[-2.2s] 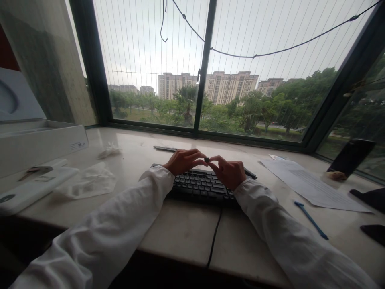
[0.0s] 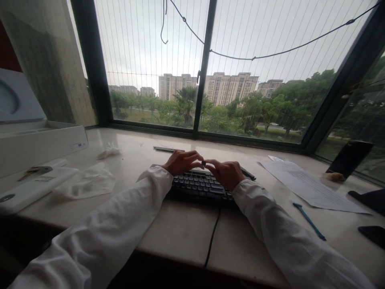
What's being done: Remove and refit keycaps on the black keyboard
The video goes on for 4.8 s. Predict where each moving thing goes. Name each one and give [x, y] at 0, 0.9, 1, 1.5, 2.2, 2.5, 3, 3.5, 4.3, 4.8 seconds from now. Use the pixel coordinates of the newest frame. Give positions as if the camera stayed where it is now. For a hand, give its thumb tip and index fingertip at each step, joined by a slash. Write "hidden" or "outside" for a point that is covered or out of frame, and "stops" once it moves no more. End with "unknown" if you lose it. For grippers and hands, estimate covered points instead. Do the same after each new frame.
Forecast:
small black keycap: [203, 163] [201, 174] [201, 174] [202, 174] [202, 175] [202, 175] [202, 175] [202, 175] [203, 177] hidden
left hand: [203, 168]/[202, 161] [201, 174]/[202, 174] [202, 175]/[202, 175] [201, 175]/[203, 175] [200, 174]/[203, 175] [201, 174]/[202, 174] [201, 173]/[202, 174] [201, 177]/[200, 179] [205, 177]/[195, 179] [204, 179]/[196, 180]
right hand: [207, 167]/[206, 161] [206, 176]/[205, 173] [206, 177]/[205, 174] [205, 176]/[205, 176] [206, 177]/[206, 174] [206, 176]/[206, 175] [206, 176]/[206, 174] [205, 176]/[208, 178] [206, 179]/[209, 182] [206, 179]/[210, 183]

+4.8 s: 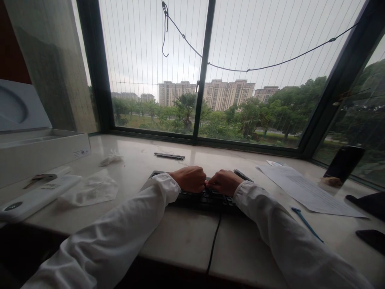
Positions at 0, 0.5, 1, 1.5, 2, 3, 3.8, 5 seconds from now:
right hand: [206, 184]/[210, 189] [208, 186]/[210, 190] [208, 184]/[211, 190] [207, 183]/[207, 184] stops

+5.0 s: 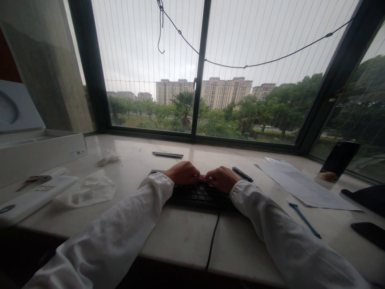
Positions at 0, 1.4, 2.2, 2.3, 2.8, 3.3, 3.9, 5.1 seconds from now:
left hand: [201, 180]/[200, 180] [201, 180]/[200, 181] [205, 183]/[195, 183] stops
right hand: [206, 180]/[204, 181] [206, 180]/[204, 179] [206, 184]/[212, 187] [206, 184]/[211, 187] [206, 184]/[210, 188] [206, 181]/[207, 183] [204, 180]/[204, 179] [208, 180]/[208, 183]

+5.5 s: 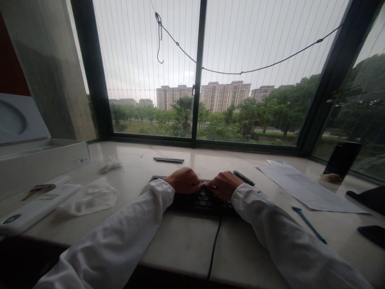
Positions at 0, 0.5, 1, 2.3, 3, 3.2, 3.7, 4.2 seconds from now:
left hand: [203, 186]/[194, 189] [203, 186]/[194, 189] [204, 186]/[193, 189] [190, 167]/[183, 173] [184, 164]/[182, 161] [183, 164]/[181, 163] [184, 162]/[182, 163] [202, 168]/[200, 168]
right hand: [208, 186]/[211, 189] [206, 185]/[204, 183] [207, 186]/[208, 188] [207, 185]/[204, 184] [213, 176]/[212, 177] [213, 176]/[213, 177] [211, 176]/[211, 176] [210, 172]/[211, 171]

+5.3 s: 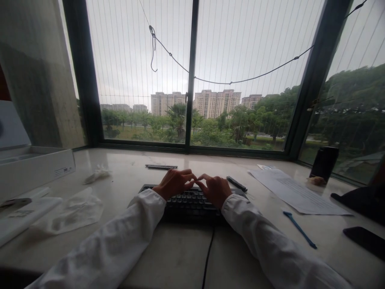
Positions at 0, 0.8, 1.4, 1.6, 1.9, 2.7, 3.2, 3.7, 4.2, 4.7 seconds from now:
small black keycap: [195, 180] [196, 182] [197, 187] [194, 189] [193, 190] [192, 193] hidden hidden hidden hidden
left hand: [194, 181]/[196, 179] [195, 185]/[197, 180] [196, 189]/[196, 186] [193, 191]/[193, 188] [192, 192]/[192, 190] [189, 193]/[189, 196] [194, 194]/[186, 195] [189, 191]/[186, 193] [172, 173]/[169, 176] [171, 170]/[167, 169]
right hand: [196, 181]/[199, 178] [199, 180]/[197, 181] [200, 185]/[197, 184] [199, 187]/[197, 186] [198, 188]/[196, 187] [194, 192]/[193, 190] [196, 195]/[198, 198] [194, 193]/[193, 191] [192, 191]/[194, 192] [197, 185]/[197, 183]

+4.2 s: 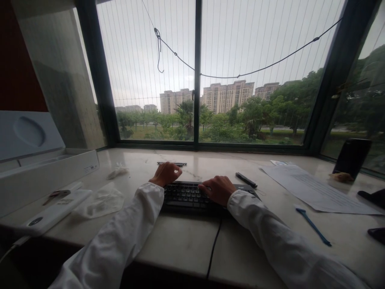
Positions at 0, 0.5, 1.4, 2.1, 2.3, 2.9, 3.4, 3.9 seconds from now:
small black keycap: hidden hidden hidden hidden [187, 160] [197, 174] stops
left hand: [182, 169]/[179, 172] [180, 167]/[177, 166] [182, 167]/[180, 168] [182, 165]/[182, 164] [186, 163]/[187, 159] [197, 176]/[199, 172] [200, 179]/[202, 175] [199, 179]/[199, 174]
right hand: [200, 186]/[203, 188] [205, 180]/[205, 179] [205, 180]/[206, 179] [206, 180]/[206, 180] [206, 180]/[207, 180] [206, 181]/[207, 178] [203, 181]/[203, 179] [203, 182]/[203, 180]

